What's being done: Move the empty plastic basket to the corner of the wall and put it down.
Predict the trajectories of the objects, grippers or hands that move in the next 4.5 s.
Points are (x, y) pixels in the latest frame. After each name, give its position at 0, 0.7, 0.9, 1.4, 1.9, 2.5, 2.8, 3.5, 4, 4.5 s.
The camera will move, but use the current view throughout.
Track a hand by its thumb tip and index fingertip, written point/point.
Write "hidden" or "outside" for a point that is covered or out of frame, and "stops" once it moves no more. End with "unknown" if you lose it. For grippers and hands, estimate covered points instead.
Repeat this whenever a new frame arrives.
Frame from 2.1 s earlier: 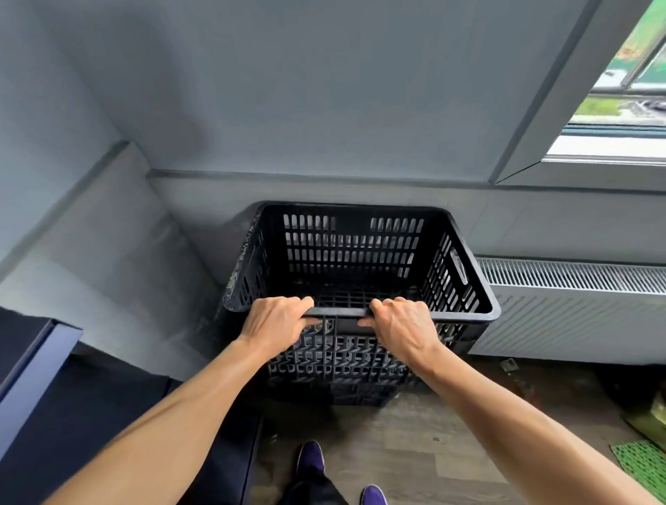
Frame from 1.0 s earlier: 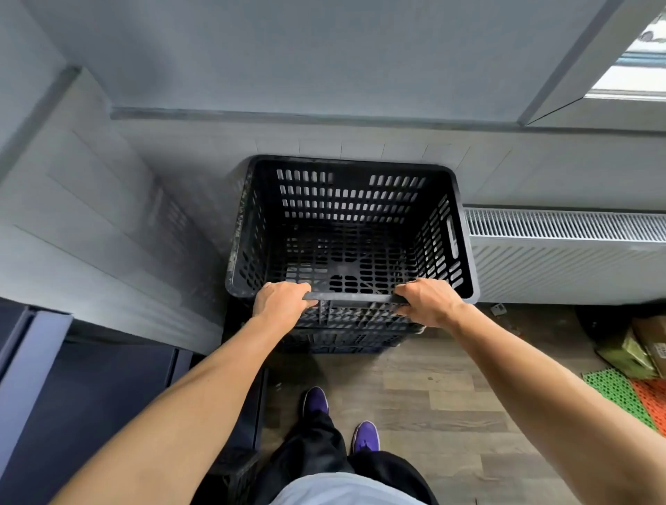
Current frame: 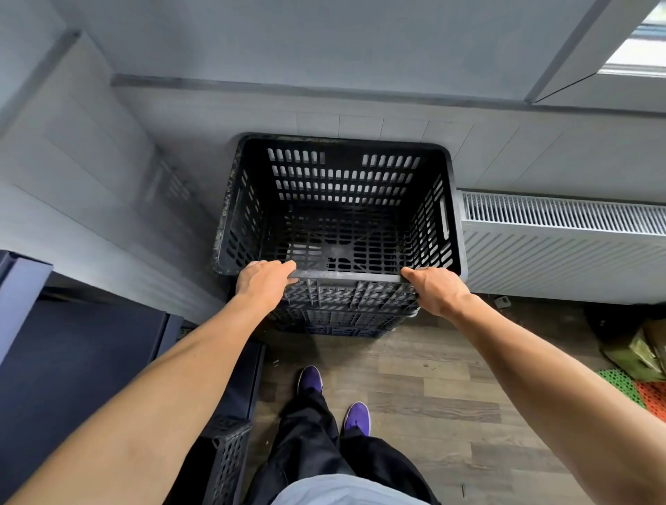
black plastic basket with rounded rim: (338, 217) (337, 219) (338, 221) (341, 217) (339, 222) (336, 223) (335, 220) (332, 231) (320, 232) (311, 235)
left hand: (276, 275)/(283, 276) (287, 281)/(284, 284) (288, 282)/(285, 284) (294, 273)/(291, 274) (292, 280)/(289, 280) (286, 279)/(284, 280) (291, 278)/(286, 278) (226, 288)/(249, 258) (232, 275)/(237, 279) (233, 278)/(235, 282)
right hand: (423, 287)/(406, 271) (417, 294)/(399, 275) (416, 298)/(400, 279) (422, 289)/(408, 271) (419, 294)/(407, 278) (414, 296)/(400, 278) (411, 293)/(402, 280) (328, 292)/(318, 273) (302, 285)/(303, 276) (301, 287)/(303, 279)

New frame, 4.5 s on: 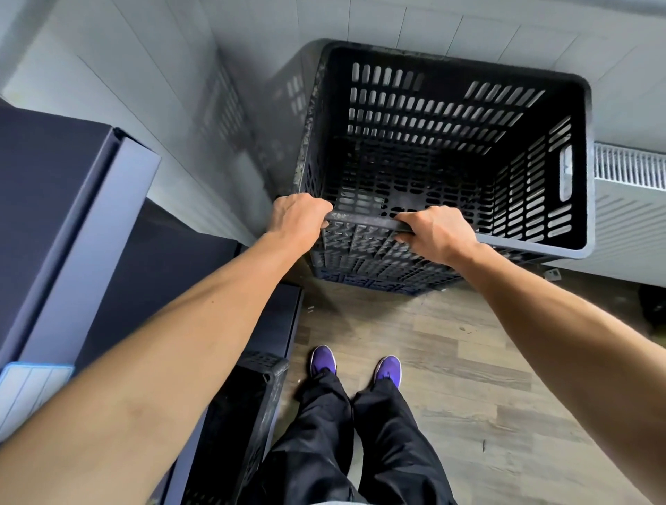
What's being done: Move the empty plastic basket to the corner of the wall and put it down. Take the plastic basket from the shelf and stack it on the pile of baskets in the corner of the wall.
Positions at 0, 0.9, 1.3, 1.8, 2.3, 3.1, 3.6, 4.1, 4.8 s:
left hand: (320, 211)/(320, 217) (329, 223)/(332, 200) (428, 237)/(421, 215) (440, 229)/(425, 226) (443, 227)/(427, 223) (457, 242)/(446, 218) (366, 323)/(355, 293) outside/(240, 479) outside
right hand: (397, 230)/(397, 222) (452, 245)/(457, 233) (507, 255)/(520, 248) (511, 237)/(515, 250) (509, 233)/(514, 249) (510, 251)/(505, 239) (427, 304)/(413, 277) (311, 466)/(287, 439) outside

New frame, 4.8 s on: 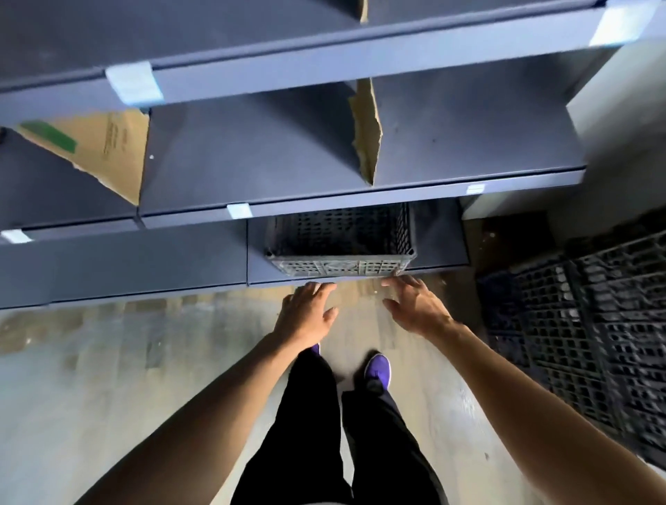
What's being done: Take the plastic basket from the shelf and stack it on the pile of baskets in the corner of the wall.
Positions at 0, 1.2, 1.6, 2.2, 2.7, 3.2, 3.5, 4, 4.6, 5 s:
black plastic basket with round emblem and corner posts: (341, 239) (343, 212) (350, 226) (357, 275) (384, 305) (451, 354) (507, 380) (634, 385) outside outside
left hand: (335, 307)/(334, 283) (320, 273)/(320, 250) (317, 273)/(318, 266) (327, 310)/(323, 301) (331, 333)/(333, 318) (374, 368)/(388, 363) (433, 431)/(449, 413) outside/(591, 473) outside unknown
right hand: (386, 301)/(383, 279) (369, 275)/(363, 247) (362, 281)/(370, 269) (385, 312)/(392, 306) (394, 367)/(406, 373) (440, 498)/(449, 494) outside outside unknown

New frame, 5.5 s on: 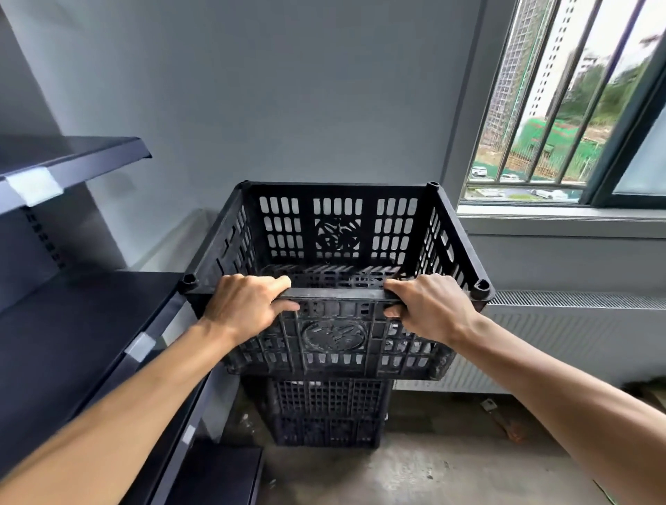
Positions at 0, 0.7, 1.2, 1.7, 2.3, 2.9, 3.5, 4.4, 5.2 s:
black plastic basket with round emblem and corner posts: (336, 276) (346, 231) (340, 234) (334, 234) (327, 238) stops
left hand: (303, 302)/(283, 288) (324, 249)/(307, 244) (316, 250)/(302, 244) (312, 254)/(294, 253) (307, 251)/(289, 251) stops
right hand: (388, 299)/(388, 288) (383, 246)/(382, 241) (373, 246)/(371, 240) (362, 254)/(373, 247) stops

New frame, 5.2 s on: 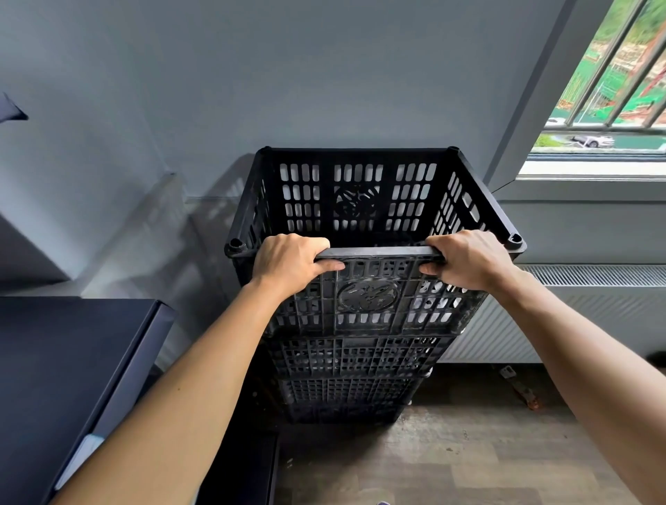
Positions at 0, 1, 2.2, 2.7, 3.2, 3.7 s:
left hand: (344, 261)/(312, 257) (348, 260)/(327, 249) (342, 268)/(317, 254) (341, 270)/(336, 245) (348, 267)/(340, 248) (362, 266)/(359, 239)
right hand: (423, 266)/(435, 255) (427, 260)/(433, 249) (421, 267)/(438, 251) (420, 276)/(429, 251) (416, 261)/(432, 257) (420, 271)/(420, 237)

